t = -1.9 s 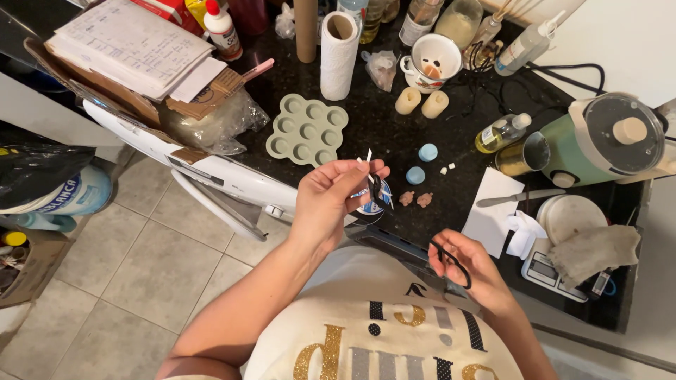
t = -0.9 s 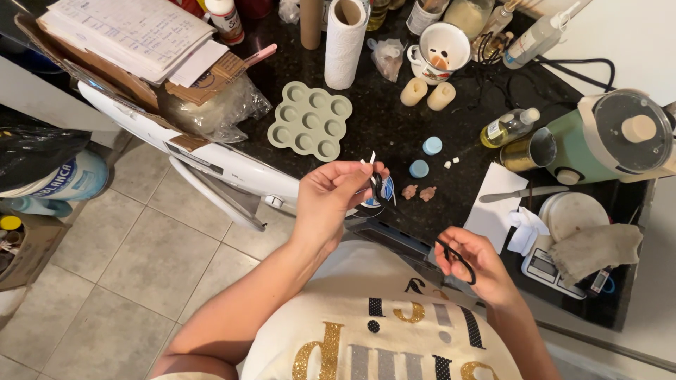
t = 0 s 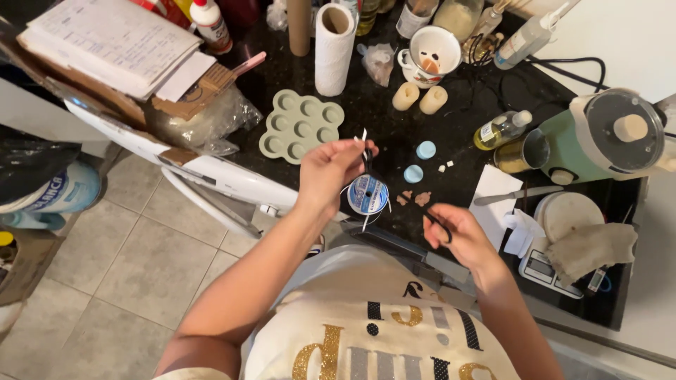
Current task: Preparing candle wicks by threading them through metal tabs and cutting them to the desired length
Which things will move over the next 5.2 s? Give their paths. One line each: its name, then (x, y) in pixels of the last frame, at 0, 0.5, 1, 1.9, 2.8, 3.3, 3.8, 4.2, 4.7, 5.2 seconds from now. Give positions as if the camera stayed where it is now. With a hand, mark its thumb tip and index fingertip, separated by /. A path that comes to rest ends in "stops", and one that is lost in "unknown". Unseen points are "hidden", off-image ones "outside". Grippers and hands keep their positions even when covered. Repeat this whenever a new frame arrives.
black wick trimmer scissors: (407, 197) (485, 202) (461, 250) (382, 196) (470, 212) (477, 209) (483, 212) (491, 194) stops
small white ribbon bow: (363, 138) (391, 141) (405, 159) (353, 147) (371, 154) (417, 182) (442, 199) (458, 208) (468, 206) (467, 209)
left hand: (363, 142)/(362, 142) (381, 115)/(393, 137) (409, 152)/(408, 155) (352, 144)/(349, 146) (374, 145)/(376, 148) (417, 157)/(423, 176) (441, 211)/(449, 200) (462, 217)/(468, 205) (476, 211)/(477, 206) (478, 206)/(479, 205)
right hand: (429, 225)/(423, 226) (484, 228)/(483, 231) (460, 259)/(450, 257) (398, 220)/(388, 221) (459, 232)/(468, 236) (468, 242)/(485, 235) (482, 238)/(483, 234) (468, 212)/(471, 205) (476, 209)/(480, 209) (476, 210)/(475, 214)

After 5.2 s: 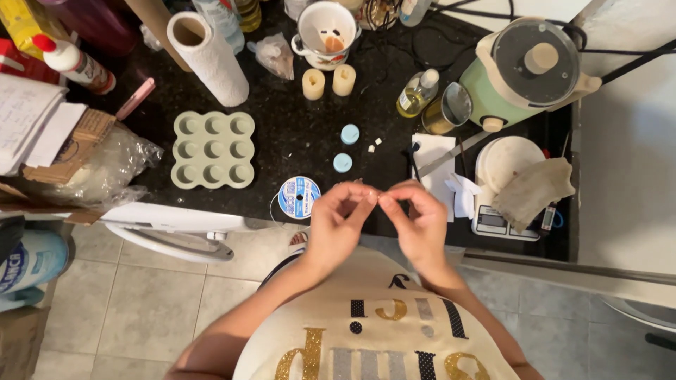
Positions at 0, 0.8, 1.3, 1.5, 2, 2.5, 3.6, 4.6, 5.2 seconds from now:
small white ribbon bow: (378, 194) (373, 176) stops
length of thin white ribbon: (324, 202) (324, 202) (318, 201) (313, 213) (314, 183) (238, 212) (205, 217) (242, 200) (250, 205)
ribbon spool with blue label: (299, 197) (298, 196) (297, 193) (286, 192) (270, 208) (229, 222) stops
left hand: (377, 193)/(379, 192) (285, 200)/(281, 185) (293, 192)/(295, 192) (288, 201)/(296, 198) (298, 211)/(295, 155) (210, 179)/(221, 180) (208, 218)/(198, 231) (197, 208)/(209, 210) (214, 218)/(216, 207)
right hand: (384, 195)/(385, 198) (373, 173)/(373, 171) (392, 185)/(393, 180) (316, 208)/(310, 201) (307, 165)/(311, 167) (235, 222)/(229, 217) (215, 190)/(213, 199) (251, 229)/(251, 227) (269, 205)/(262, 201)

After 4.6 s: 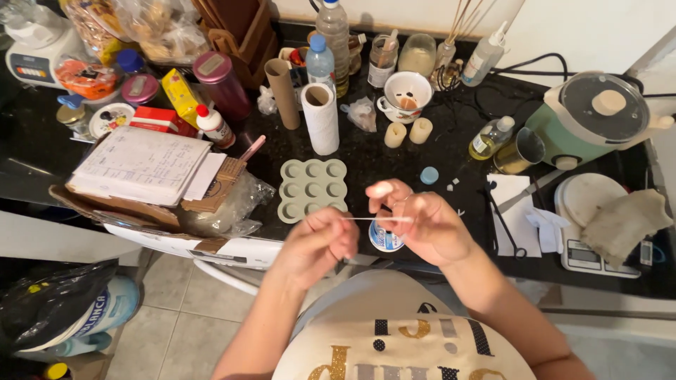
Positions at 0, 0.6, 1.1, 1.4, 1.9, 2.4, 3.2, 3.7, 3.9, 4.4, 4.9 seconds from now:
length of thin white ribbon: (375, 218) (378, 224) (377, 236) (389, 230) (382, 229) (384, 237) (387, 246) (388, 242) (388, 247) (383, 232) (384, 219)
left hand: (339, 224)/(347, 227) (367, 227)/(370, 217) (363, 224)/(360, 216) (377, 237)/(373, 229) (390, 238)/(388, 223) (388, 237)/(387, 226) (388, 257)/(384, 237) (390, 253)/(385, 228) (384, 252)/(382, 228) (385, 239)/(371, 215) (385, 228)/(371, 206)
right hand: (407, 232)/(407, 231) (399, 222)/(392, 218) (396, 228)/(388, 230) (402, 227)/(397, 233) (384, 233)/(381, 225) (382, 234)/(385, 228) (385, 253)/(391, 245) (388, 250)/(392, 243) (388, 247)/(387, 245) (389, 229)/(389, 233) (389, 222)/(386, 223)

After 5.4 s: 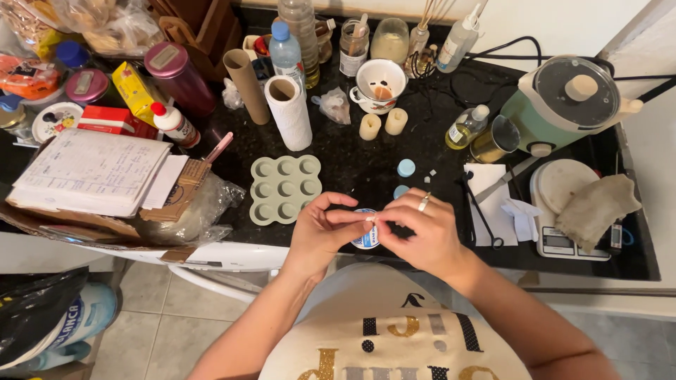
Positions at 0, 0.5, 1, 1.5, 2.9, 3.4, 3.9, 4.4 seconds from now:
length of thin white ribbon: (371, 218) (396, 214) (410, 204) (416, 199) (404, 210) stops
left hand: (371, 228)/(359, 204) (394, 219)/(380, 196) (410, 210)/(391, 186) (403, 205)/(382, 188) (398, 215)/(401, 221) (408, 219)/(405, 219) (399, 221)/(398, 225) (403, 211)/(402, 201)
right hand: (377, 214)/(377, 221) (402, 209)/(408, 212) (426, 196)/(431, 200) (420, 218)/(417, 190) (403, 203)/(400, 208) (405, 205)/(403, 208) (405, 203)/(401, 205) (403, 211)/(396, 208)

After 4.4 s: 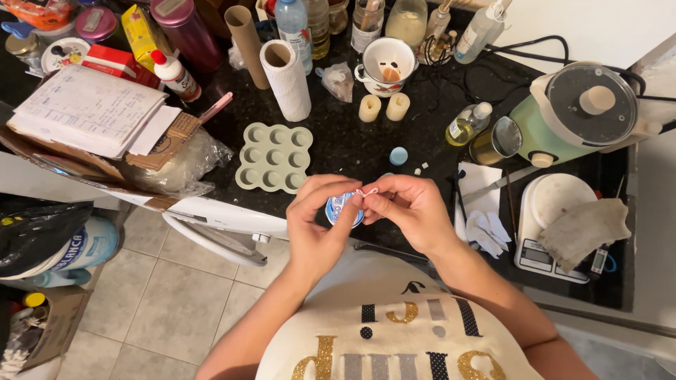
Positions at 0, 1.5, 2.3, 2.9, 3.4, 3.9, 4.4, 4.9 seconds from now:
length of thin white ribbon: (365, 193) (365, 190) (355, 193) (357, 198) (349, 182) (357, 182) (368, 190) (374, 189)
left hand: (361, 196)/(359, 186) (355, 197)/(358, 201) (351, 194)/(353, 193) (350, 195)/(354, 194) (357, 189)/(357, 185) (361, 190)/(359, 189) (363, 195)/(366, 188) (367, 196)/(366, 197)
right hand: (367, 197)/(362, 193) (365, 194)/(363, 192) (357, 201)/(358, 190) (367, 192)/(363, 193) (356, 187)/(359, 181) (364, 191)/(364, 184) (370, 195)/(371, 196) (371, 194)/(370, 193)

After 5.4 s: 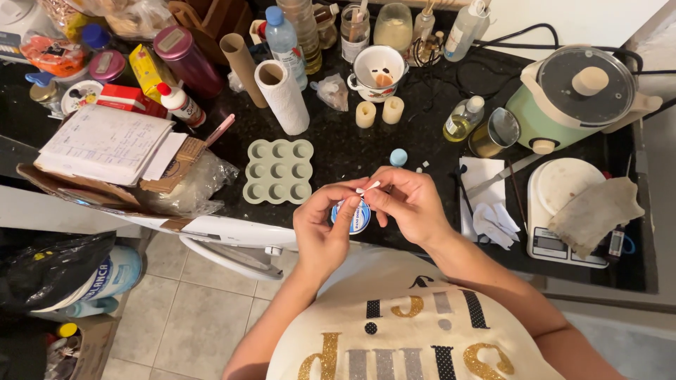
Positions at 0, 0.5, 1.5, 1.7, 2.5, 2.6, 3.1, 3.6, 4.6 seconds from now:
length of thin white ribbon: (365, 190) (364, 194) (351, 192) (351, 193) (351, 193) (351, 190) (355, 197) (362, 200) (337, 205)
left hand: (359, 195)/(362, 198) (356, 200)/(358, 204) (362, 194)/(362, 190) (362, 195)/(362, 191) (359, 192)/(358, 187) (357, 192)/(354, 187) (366, 199)/(361, 191) (354, 199)/(359, 202) (339, 217)/(340, 199)
right hand: (367, 192)/(364, 193) (369, 191)/(367, 197) (362, 200)/(362, 196) (363, 201)/(364, 199) (362, 197)/(362, 185) (372, 185)/(371, 178) (368, 193)/(370, 191) (367, 194)/(369, 195) (336, 208)/(344, 203)

